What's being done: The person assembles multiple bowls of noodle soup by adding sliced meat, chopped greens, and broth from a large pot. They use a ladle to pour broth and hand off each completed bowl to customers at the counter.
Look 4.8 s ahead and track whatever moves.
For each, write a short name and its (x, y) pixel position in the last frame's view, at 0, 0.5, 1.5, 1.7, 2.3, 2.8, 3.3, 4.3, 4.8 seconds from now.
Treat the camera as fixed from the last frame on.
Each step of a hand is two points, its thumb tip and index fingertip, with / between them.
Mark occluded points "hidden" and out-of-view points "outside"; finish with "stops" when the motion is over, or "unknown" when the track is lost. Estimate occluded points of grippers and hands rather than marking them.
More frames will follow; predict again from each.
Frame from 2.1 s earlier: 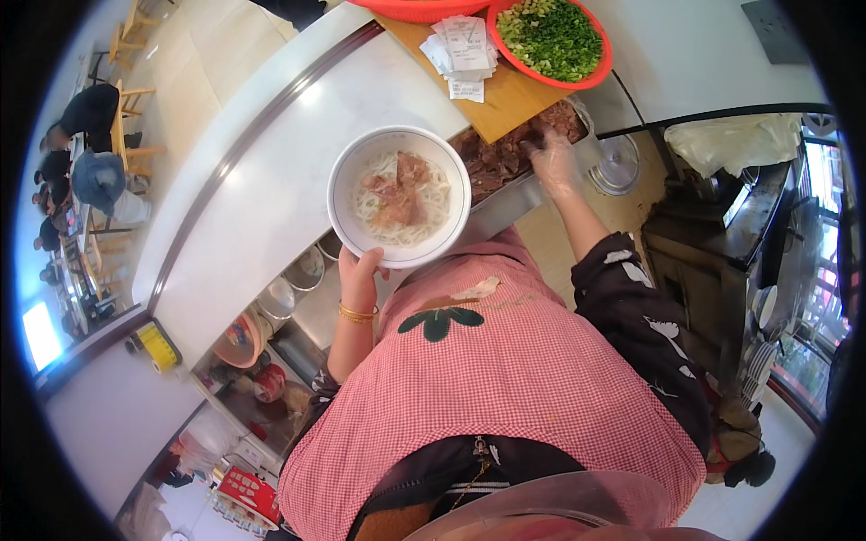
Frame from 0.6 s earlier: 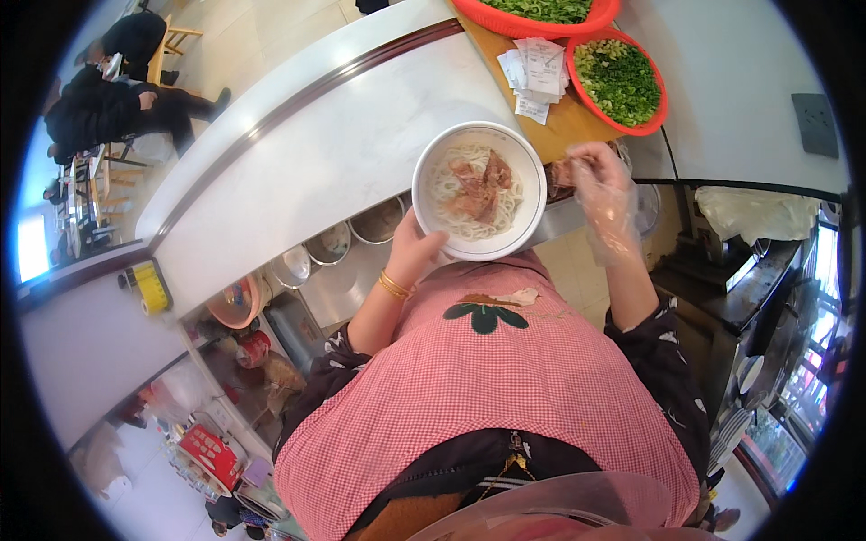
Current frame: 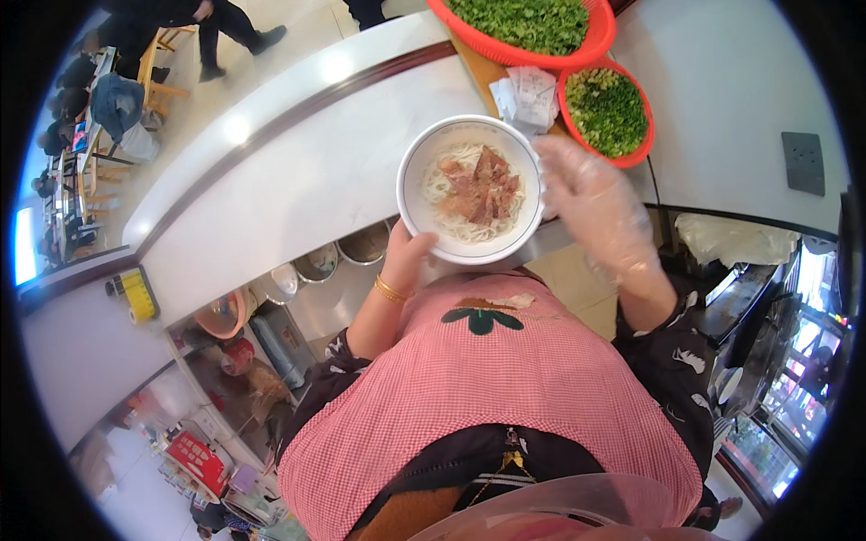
white noodle bowl: (471, 189) (449, 161) (438, 124) (436, 125) (434, 125) (429, 139) (366, 216) (331, 248) (340, 232)
handful of chopped greens: hidden hidden hidden hidden (494, 3) (489, 4) (366, 217) (334, 253) (343, 238)
portion of sliced meat: (492, 185) (470, 151) (459, 112) (453, 113) (450, 117) (441, 133) hidden hidden hidden
left hand: (433, 232)/(433, 213) (420, 212)/(414, 192) (417, 177)/(414, 162) (415, 175)/(409, 165) (414, 179)/(410, 166) (408, 191)/(400, 171) (354, 264)/(352, 244) (351, 286)/(335, 270) (354, 272)/(341, 256)
right hand: (554, 176)/(549, 153) (508, 57)/(497, 25) (506, 9)/(504, 5) (475, 50)/(466, 21) outside outside (347, 184)/(333, 158) (367, 162)/(349, 151) (399, 158)/(387, 142)

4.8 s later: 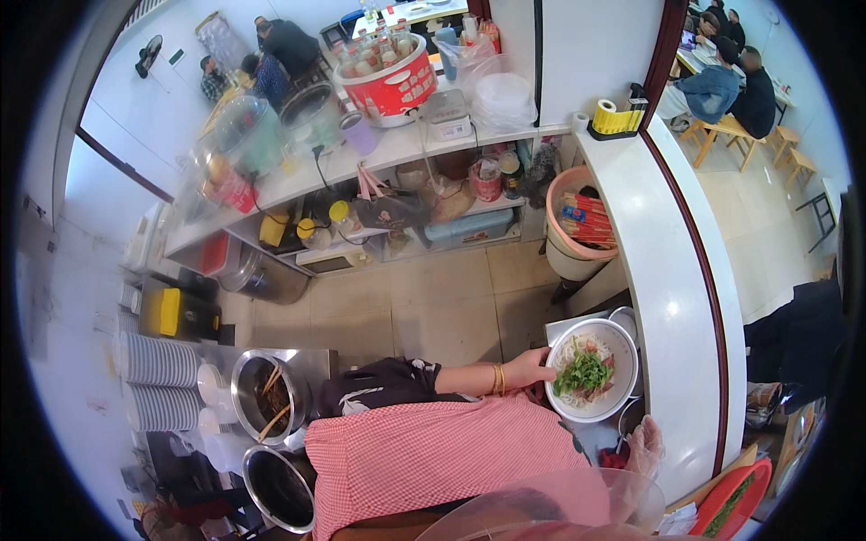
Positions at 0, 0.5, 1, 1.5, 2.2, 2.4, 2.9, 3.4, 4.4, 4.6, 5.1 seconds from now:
white noodle bowl: (591, 369) (577, 354) (565, 294) (562, 295) (562, 301) (562, 296) (550, 291) (558, 286) (499, 428) (494, 447) (496, 442)
metal seasoning spoon: hidden hidden (629, 390) (623, 376) (619, 367) (628, 344) (613, 298) (617, 307) hidden hidden hidden
handful of chopped greens: (585, 371) (571, 358) (560, 295) (557, 295) (556, 303) (557, 299) (544, 294) (552, 289) (496, 422) (493, 442) (496, 435)
left hand: (553, 376)/(563, 358) (539, 358)/(543, 358) (526, 296)/(533, 297) (524, 293)/(531, 294) (528, 299)/(532, 292) (529, 297)/(532, 291) (515, 293)/(519, 289) (526, 291)/(529, 285) (497, 390)/(493, 394) (499, 413)/(493, 413) (499, 399)/(498, 410)
right hand: (636, 432)/(647, 420) (637, 438)/(645, 430) (627, 404)/(630, 411) (622, 380)/(622, 384) (615, 405)/(615, 399) (623, 365)/(627, 359) (618, 311)/(614, 315) (623, 337)/(623, 334) (423, 458)/(420, 451) (413, 449)/(408, 441) (427, 502)/(426, 497)

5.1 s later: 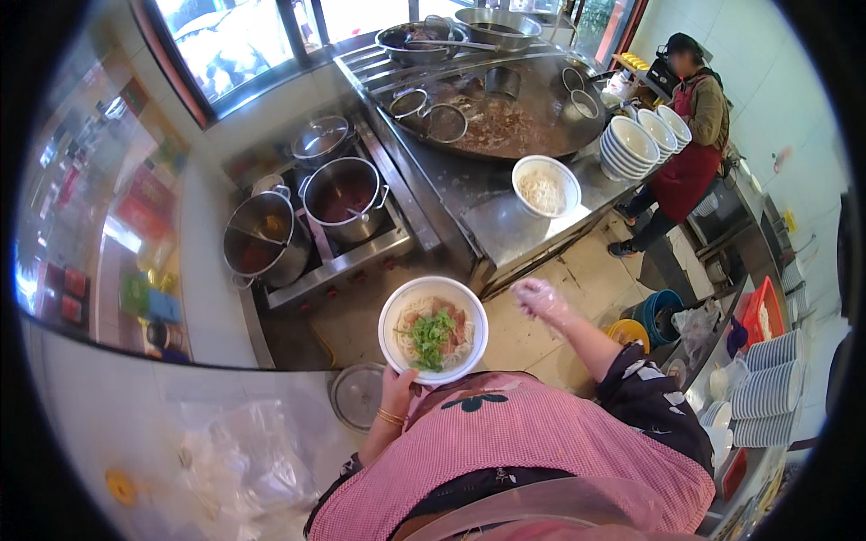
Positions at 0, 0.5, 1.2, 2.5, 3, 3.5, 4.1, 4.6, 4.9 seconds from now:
white noodle bowl: (433, 330) (399, 317) (431, 267) (432, 204) stops
long metal ladle: (453, 43) (453, 43) (484, 29) (554, 177) (526, 181) (508, 196) (515, 171) (542, 179) (536, 181)
handful of chopped greens: (430, 337) (399, 324) (433, 272) (431, 209) (432, 206) (427, 213) stops
left hand: (413, 369)/(418, 358) (402, 358)/(396, 349) (434, 310)/(431, 303) (425, 229)/(411, 226) (424, 223)/(409, 221) (428, 221)/(410, 222) (427, 229)/(409, 224) stops
right hand: (514, 289)/(513, 293) (528, 134)/(525, 137) (450, 83)/(444, 80) (586, 218)/(579, 214) (597, 225)/(575, 217) (569, 251)/(551, 235) (565, 224)/(549, 214) (546, 219)/(548, 217) (559, 223)/(550, 215)

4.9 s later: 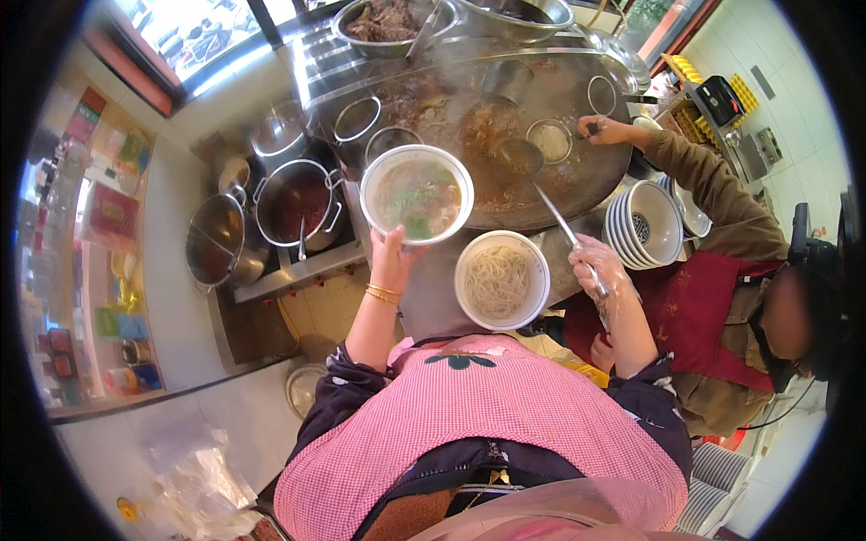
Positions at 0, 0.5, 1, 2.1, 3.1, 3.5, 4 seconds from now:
white noodle bowl: (417, 195) (416, 197) (415, 202) (332, 332) (332, 447) (314, 474) outside
white noodle bowl: (502, 279) (502, 279) (502, 279) (502, 279) (375, 302) (290, 366) (240, 484)
long metal ladle: (551, 208) (510, 208) (479, 222) (381, 186) hidden hidden hidden
handful of chopped greens: (413, 206) (412, 208) hidden (326, 339) (334, 445) (320, 474) outside
left hand: (402, 227)/(390, 214) (400, 223)/(391, 213) (397, 226)/(390, 215) (331, 370)/(318, 342) (375, 459)/(357, 449) (358, 475)/(348, 476) outside
right hand: (578, 252)/(572, 235) (589, 300)/(569, 270) (546, 327)/(541, 287) (438, 268)/(431, 260) (417, 302)/(410, 288) (318, 346)/(312, 337) (247, 458)/(241, 456)

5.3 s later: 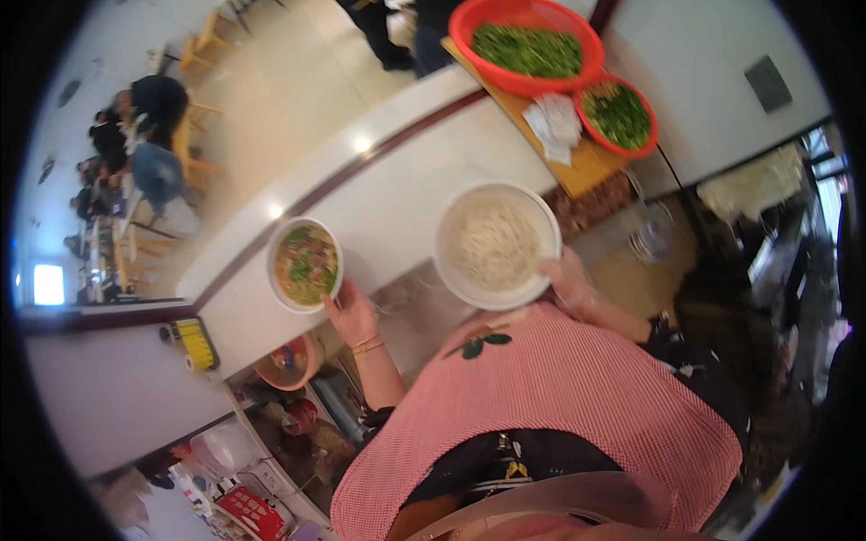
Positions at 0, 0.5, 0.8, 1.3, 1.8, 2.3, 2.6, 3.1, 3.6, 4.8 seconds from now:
white noodle bowl: (497, 245) (459, 270) (461, 267) (491, 251) (499, 248) (507, 247) (500, 241) (507, 230) (494, 233) (417, 210)
portion of sliced meat: hidden hidden hidden hidden hidden (598, 190) (580, 209) (502, 228) (488, 233) (413, 211)
left hand: (329, 293)/(332, 275) (422, 311)/(428, 284) (425, 308)/(424, 278) (457, 292)/(459, 264) (469, 286)/(466, 255) (479, 281)/(466, 251) (474, 276)/(463, 249) (476, 264)/(470, 233) (462, 270)/(457, 241) (394, 249)/(403, 230)
right hand: (539, 265)/(528, 247) (555, 249)/(551, 231) (590, 194)/(609, 166) (614, 192)/(615, 183) (583, 201)/(595, 178) (588, 198)/(589, 194) (589, 207)/(587, 205) (515, 234)/(506, 209) (554, 224)/(545, 199) (553, 225)/(558, 196)

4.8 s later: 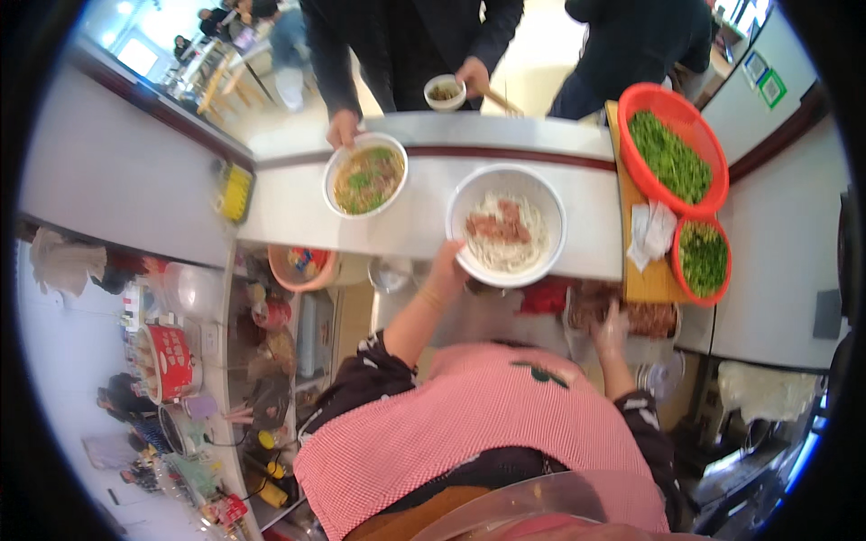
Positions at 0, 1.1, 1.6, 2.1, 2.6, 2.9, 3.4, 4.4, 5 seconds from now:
white noodle bowl: (506, 225) (559, 301) (544, 286) (549, 294) (554, 283) (543, 274) (586, 250) (582, 187) (484, 256)
handful of chopped greens: hidden hidden hidden hidden hidden hidden (644, 168) (648, 134) (477, 265)
portion of sliced meat: (498, 223) (551, 298) (536, 281) (533, 278) (543, 273) (532, 265) (576, 245) (570, 182) hidden
portion of sliced meat: hidden hidden (641, 309) (550, 273) (553, 272) (541, 264) (579, 240) (576, 178) (465, 240)
left hand: (461, 242)/(478, 233) (521, 305)/(527, 285) (501, 297)/(505, 269) (507, 302)/(514, 272) (504, 289)/(518, 271) (493, 278)/(505, 262) (544, 257)/(545, 240) (545, 196)/(547, 185) (441, 275)/(458, 254)
right hand: (595, 318)/(615, 298) (609, 320)/(615, 319) (625, 309)/(627, 305) (557, 287)/(562, 252) (640, 244)/(639, 227) (686, 176)/(685, 176) (644, 181)/(638, 164) (639, 120)/(633, 119) (484, 262)/(468, 240)

